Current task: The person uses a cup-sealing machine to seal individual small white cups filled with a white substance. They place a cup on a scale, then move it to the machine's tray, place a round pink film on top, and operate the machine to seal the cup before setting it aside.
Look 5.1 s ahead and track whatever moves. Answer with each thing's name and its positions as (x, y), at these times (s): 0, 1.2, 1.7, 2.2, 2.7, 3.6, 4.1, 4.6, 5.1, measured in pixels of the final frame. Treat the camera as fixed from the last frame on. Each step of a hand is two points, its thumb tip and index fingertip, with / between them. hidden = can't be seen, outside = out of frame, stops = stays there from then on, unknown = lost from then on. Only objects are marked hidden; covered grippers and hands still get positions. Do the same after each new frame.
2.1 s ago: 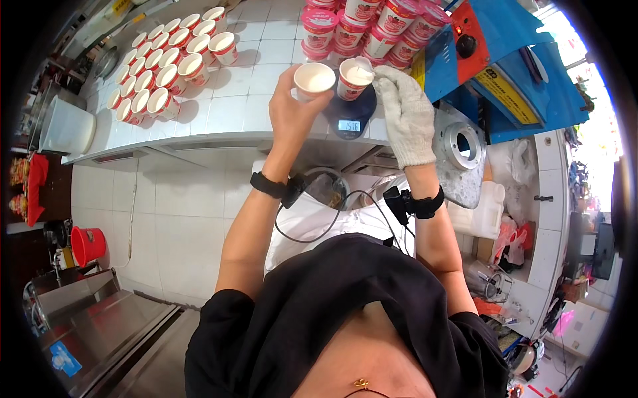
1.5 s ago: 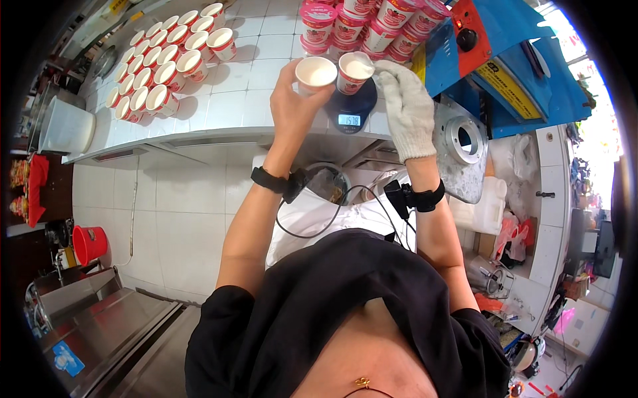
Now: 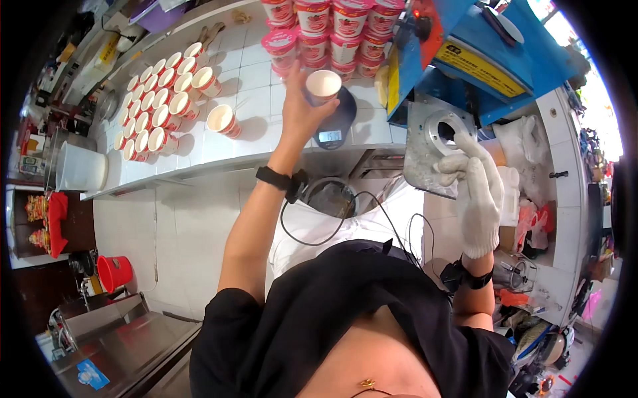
red and white paper cup: (323, 88) (460, 128) (450, 135) stops
round pink sealing film: hidden hidden hidden hidden hidden (501, 127) (448, 141) (445, 136) (444, 135)
left hand: (336, 104)/(296, 64) (459, 145)/(459, 108) (485, 88)/(489, 68) (488, 27)/(484, 21) (492, 26)/(494, 19) (487, 140)/(481, 130) (430, 164)/(440, 139) (431, 165)/(439, 137) (429, 161)/(432, 124)
right hand: (469, 161)/(455, 140) (500, 197)/(492, 178) (498, 193)/(491, 175) (501, 197)/(493, 179) (499, 194)/(490, 177) (509, 155)/(502, 137) (454, 140)/(463, 127) (455, 144)/(462, 135) (455, 144)/(462, 135)

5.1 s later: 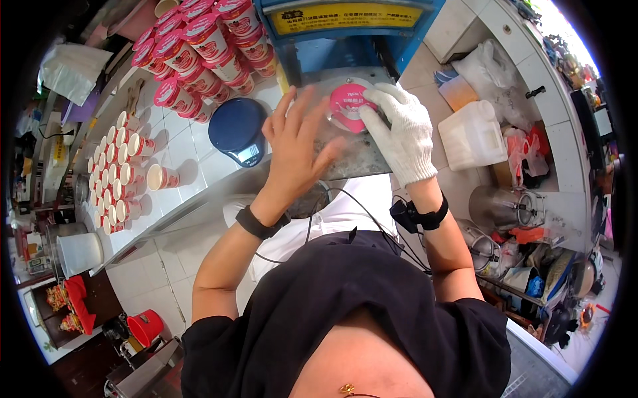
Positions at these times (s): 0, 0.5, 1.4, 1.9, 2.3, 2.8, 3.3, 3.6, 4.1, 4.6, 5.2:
red and white paper cup: (350, 105) (350, 105) (350, 105) (339, 48) hidden hidden hidden hidden hidden hidden hidden
round pink sealing film: (350, 106) (349, 106) (354, 93) (339, 46) hidden hidden hidden hidden hidden hidden hidden
sliding metal sealer tray: (352, 129) (352, 129) (352, 129) (343, 67) (340, 61) stops
left hand: (342, 142)/(328, 102) (337, 139)/(323, 103) (341, 170)/(287, 104) (325, 102)/(255, 52) (321, 87)/(255, 47) (475, 16)/outside unknown
right hand: (367, 110)/(372, 97) (367, 110)/(373, 96) (383, 160)/(422, 106) (370, 94)/(397, 57) (365, 80)/(387, 62) unknown

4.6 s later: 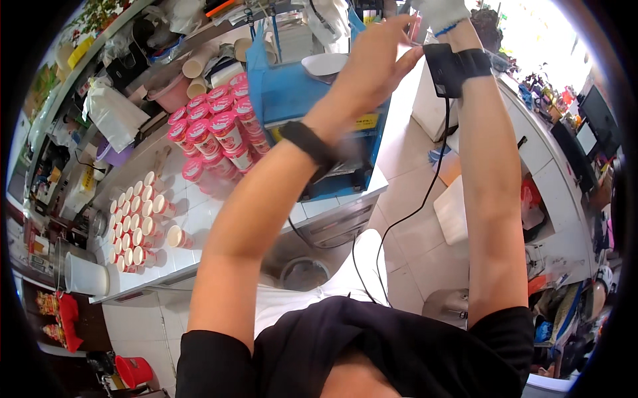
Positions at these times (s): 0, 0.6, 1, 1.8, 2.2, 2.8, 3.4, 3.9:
stack of round sealing films: (324, 66) (324, 66) (335, 58) (336, 57) (334, 56) (330, 44) (284, 129) (288, 178)
left hand: (414, 53)/(409, 26) (343, 53)/(316, 22) (348, 72)/(319, 39) (346, 70)/(322, 38) (344, 68)/(321, 42) (338, 49)/(312, 23) (305, 152)/(277, 84) (305, 201)/(283, 139)
right hand: outside outside outside outside outside outside outside (431, 10)/(423, 2)

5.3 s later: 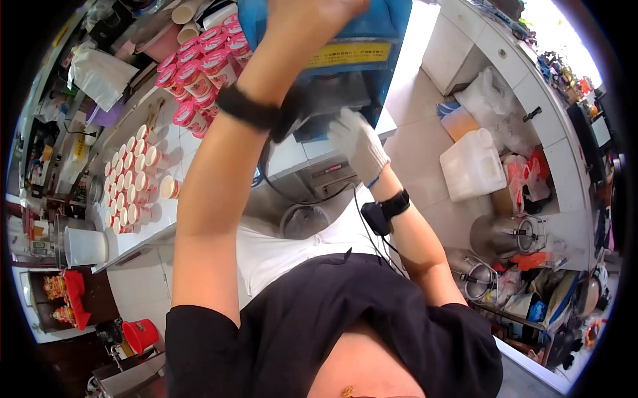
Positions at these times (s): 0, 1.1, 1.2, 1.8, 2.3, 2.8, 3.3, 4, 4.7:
red and white paper cup: hidden (343, 127) (343, 127) (348, 130) (347, 136) (341, 122) (267, 145) (220, 184) (255, 231)
round pink sealing film: hidden (339, 125) (339, 125) (345, 127) (346, 134) (341, 116) (261, 137) (214, 183) (249, 222)
left hand: (355, 5)/outside (325, 132)/(350, 136) (326, 131)/(351, 135) (330, 137)/(352, 142) (321, 142)/(333, 148) (320, 123)/(345, 128) (298, 179)/(277, 130) (268, 165)/(239, 139) (267, 264)/(301, 224)
right hand: (344, 120)/(336, 115) (333, 136)/(339, 98) (330, 136)/(338, 98) (343, 132)/(347, 95) (354, 119)/(354, 96) (335, 139)/(358, 79) (274, 175)/(285, 63) (186, 161)/(188, 152) (258, 285)/(187, 215)

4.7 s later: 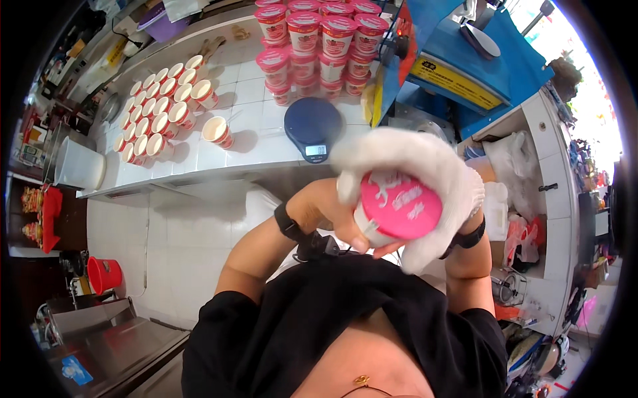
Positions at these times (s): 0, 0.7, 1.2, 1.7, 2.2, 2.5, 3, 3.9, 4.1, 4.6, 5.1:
red and white paper cup: (217, 132) (217, 132) (217, 132) (217, 132) (217, 132) (217, 132) (217, 132) (217, 132) (217, 132) (221, 130) (273, 127)
red and white paper cup: (389, 214) (285, 53) (269, 40) (273, 46) stops
red and white paper cup: (204, 94) (204, 94) (204, 94) (204, 94) (206, 93) (206, 91) (253, 75) (309, 106) stops
round pink sealing film: (401, 204) (282, 38) (268, 31) (270, 30) (270, 30) (270, 30) (270, 30) hidden hidden hidden hidden
left hand: (365, 250)/(404, 219) (308, 58)/(280, 48) (291, 41)/(260, 39) (257, 58)/(222, 43) (211, 99)/(199, 74) (210, 93)/(200, 73) (257, 84)/(255, 42) (252, 127)/(214, 102) (230, 139)/(184, 133) (236, 130)/(215, 125) (287, 138)/(261, 117)
right hand: (399, 271)/(341, 171) (384, 126)/(400, 77) (395, 160)/(397, 126) (406, 170)/(405, 142) (394, 177)/(394, 151) (383, 181)/(383, 154) (372, 195)/(369, 168) (391, 217)/(386, 195) (375, 224)/(367, 201) (282, 162)/(282, 150) (275, 129)/(276, 125)

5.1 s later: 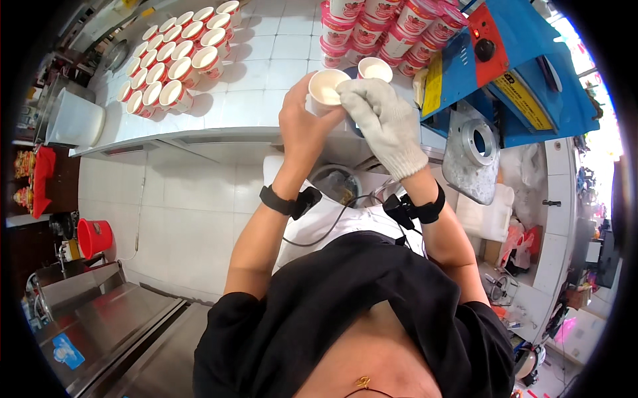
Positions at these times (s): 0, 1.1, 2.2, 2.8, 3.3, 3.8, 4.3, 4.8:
red and white paper cup: (328, 91) (334, 82) (337, 82) (298, 86) (272, 92) (271, 94) (280, 94) (309, 105)
clear plastic spoon: (337, 93) (385, 78) (383, 76) (315, 88) (259, 105) (257, 107) (269, 111) (341, 139)
small pale yellow cloth: (420, 87) (420, 87) (420, 87) (420, 87) (420, 87) (420, 87) (417, 83) (346, 116)
left hand: (345, 106)/(317, 76) (354, 95)/(324, 68) (357, 95)/(327, 68) (313, 95)/(288, 75) (287, 101)/(266, 82) (286, 106)/(265, 83) (297, 106)/(277, 83) (322, 127)/(305, 85)
right hand: (349, 93)/(346, 90) (407, 77)/(397, 75) (419, 78)/(408, 74) (329, 81)/(320, 81) (317, 100)/(312, 94) (386, 112)/(389, 100) (402, 102)/(407, 95) (358, 119)/(352, 103)

